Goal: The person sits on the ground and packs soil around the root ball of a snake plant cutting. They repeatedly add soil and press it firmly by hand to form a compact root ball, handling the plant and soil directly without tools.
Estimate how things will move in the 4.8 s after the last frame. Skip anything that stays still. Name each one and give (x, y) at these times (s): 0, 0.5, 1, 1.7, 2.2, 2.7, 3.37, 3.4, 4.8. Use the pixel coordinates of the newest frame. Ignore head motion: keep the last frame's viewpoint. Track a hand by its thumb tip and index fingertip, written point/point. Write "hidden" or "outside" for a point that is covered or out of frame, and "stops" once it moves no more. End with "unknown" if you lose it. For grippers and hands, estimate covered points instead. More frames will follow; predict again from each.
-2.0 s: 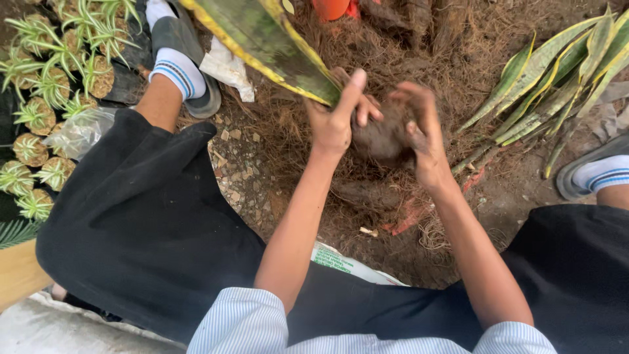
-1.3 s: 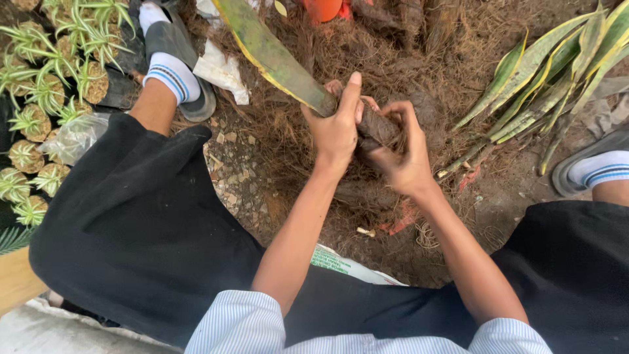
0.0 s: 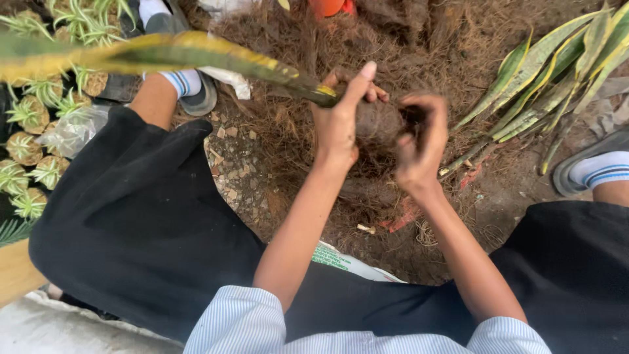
snake plant cutting with root ball: (320, 93) (324, 94) (342, 93) (339, 95) (303, 97) (325, 125) (304, 111) (305, 107) (308, 95)
wad of brown coconut fiber: hidden hidden hidden hidden (413, 67) (400, 46) (382, 125) (378, 131) (376, 146)
left hand: (370, 72)/(362, 85) (373, 91)/(360, 102) (382, 87)/(374, 94) (377, 86)/(370, 92) (337, 87)/(332, 93) (361, 124)/(359, 116) (343, 117)/(342, 86) (344, 118)/(343, 83) (366, 99)/(356, 86)
right hand: (400, 130)/(408, 103) (416, 105)/(389, 116) (402, 118)/(396, 120) (419, 112)/(398, 111) (404, 74)/(411, 69) (400, 64)/(414, 34) (392, 147)/(400, 115) (385, 159)/(392, 124) (357, 142)/(388, 131)

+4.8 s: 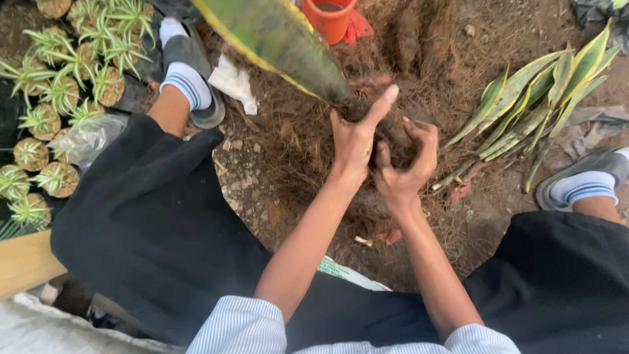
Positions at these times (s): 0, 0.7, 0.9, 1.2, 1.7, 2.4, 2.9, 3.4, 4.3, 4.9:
snake plant cutting with root ball: (336, 92) (337, 97) (326, 110) (340, 110) (343, 116) (344, 120) (322, 124) (331, 114) (336, 110) (333, 107)
left hand: (393, 97)/(382, 86) (374, 85)/(372, 93) (364, 84)/(362, 100) (377, 88)/(372, 104) (375, 92)/(377, 110) (381, 93)/(376, 113) (356, 96)/(359, 111) (376, 93)/(381, 96) (389, 101)/(379, 108) (371, 96)/(369, 104)
right hand: (380, 138)/(408, 130) (372, 148)/(413, 122) (410, 124)/(429, 104) (421, 111)/(407, 108) (423, 117)/(417, 117) (430, 118)/(416, 113) (431, 117)/(404, 117) (448, 137)/(427, 127) (428, 109)/(395, 112) (433, 120)/(407, 117)

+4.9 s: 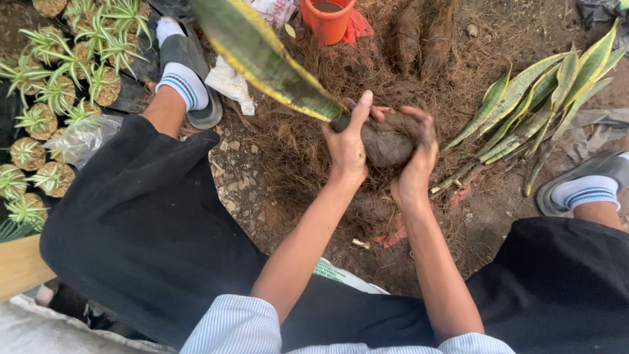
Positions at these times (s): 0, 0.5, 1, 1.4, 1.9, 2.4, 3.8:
snake plant cutting with root ball: (330, 109) (333, 99) (325, 109) (331, 112) (337, 123) (346, 103) (316, 114)
left hand: (368, 99)/(366, 106) (370, 94)/(371, 100) (365, 95)/(369, 98) (382, 101)/(368, 103) (391, 116)/(389, 115) (379, 96)/(373, 95) (349, 88)/(344, 107)
right hand: (430, 123)/(404, 120) (442, 129)/(423, 113) (420, 132)/(417, 126) (399, 130)/(398, 140) (425, 127)/(400, 123) (452, 123)/(421, 114) (405, 134)/(389, 124)

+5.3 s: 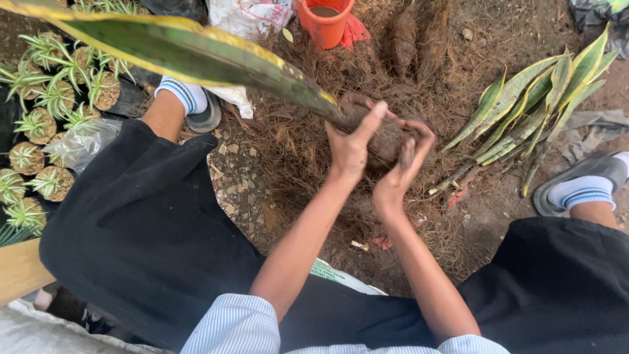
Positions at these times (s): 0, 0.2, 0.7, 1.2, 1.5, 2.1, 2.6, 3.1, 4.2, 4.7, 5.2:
snake plant cutting with root ball: (328, 108) (326, 112) (314, 120) (321, 109) (323, 120) (310, 114) (341, 99) (371, 100) (341, 109) (321, 116) (317, 113)
left hand: (380, 114)/(370, 112) (370, 107)/(375, 111) (341, 91)/(344, 115) (357, 90)/(352, 106) (356, 99)/(355, 118) (346, 92)/(341, 113) (393, 112)/(385, 109) (400, 120)/(401, 105) (383, 109)/(374, 103) (350, 89)/(352, 117) (343, 90)/(343, 122)
right hand: (412, 142)/(407, 127) (420, 125)/(403, 123) (419, 122)/(396, 104) (418, 121)/(404, 114) (411, 120)/(399, 126) (395, 125)/(388, 135) (417, 142)/(408, 138) (442, 152)/(437, 127) (419, 125)/(405, 120) (401, 114)/(378, 126) (401, 117)/(375, 130)

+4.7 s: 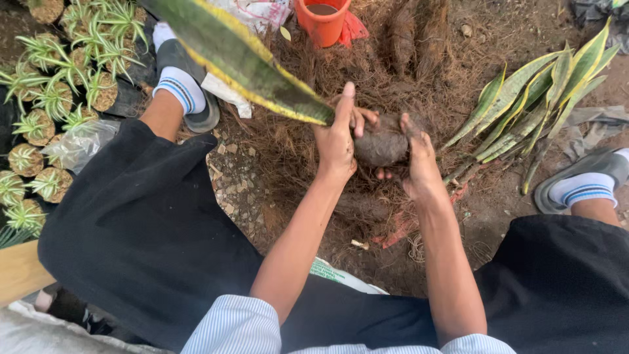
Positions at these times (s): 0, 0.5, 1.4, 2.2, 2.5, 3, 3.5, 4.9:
snake plant cutting with root ball: (322, 114) (317, 111) (317, 113) (307, 111) (315, 108) (325, 111) (330, 101) (316, 95)
left hand: (351, 87)/(353, 115) (344, 88)/(344, 120) (347, 90)/(345, 107) (334, 84)/(337, 99) (344, 82)/(345, 107) (369, 99)/(365, 110) (363, 87)/(364, 100) (345, 87)/(336, 85)
right hand: (402, 112)/(378, 124) (402, 114)/(376, 128) (356, 158)/(368, 139) (394, 126)/(376, 119) (396, 121)/(387, 125) (412, 132)/(388, 124) (408, 116)/(380, 127) (374, 135)/(389, 122)

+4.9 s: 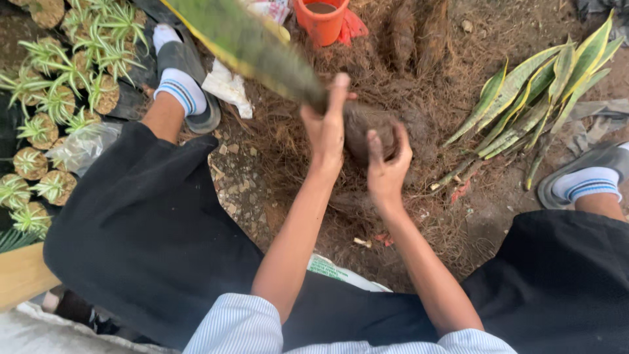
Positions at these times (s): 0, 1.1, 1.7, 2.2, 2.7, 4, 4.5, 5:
snake plant cutting with root ball: (313, 93) (317, 85) (312, 92) (326, 93) stops
clump of dark soil: hidden hidden hidden (423, 125) (437, 132) (395, 136) (467, 138) (484, 105)
left hand: (342, 85)/(333, 83) (357, 92)/(354, 96) (342, 87)/(331, 85) (360, 103)/(350, 96) (359, 99)/(350, 94) (361, 98)/(351, 96) (357, 97)/(353, 95) (353, 92)/(354, 94)
right hand: (372, 133)/(387, 119) (396, 122)/(375, 125) (418, 111)/(407, 112) (421, 133)/(428, 124) (439, 137)/(441, 129) (388, 140)/(407, 130) (463, 148)/(479, 137) (487, 103)/(490, 101)

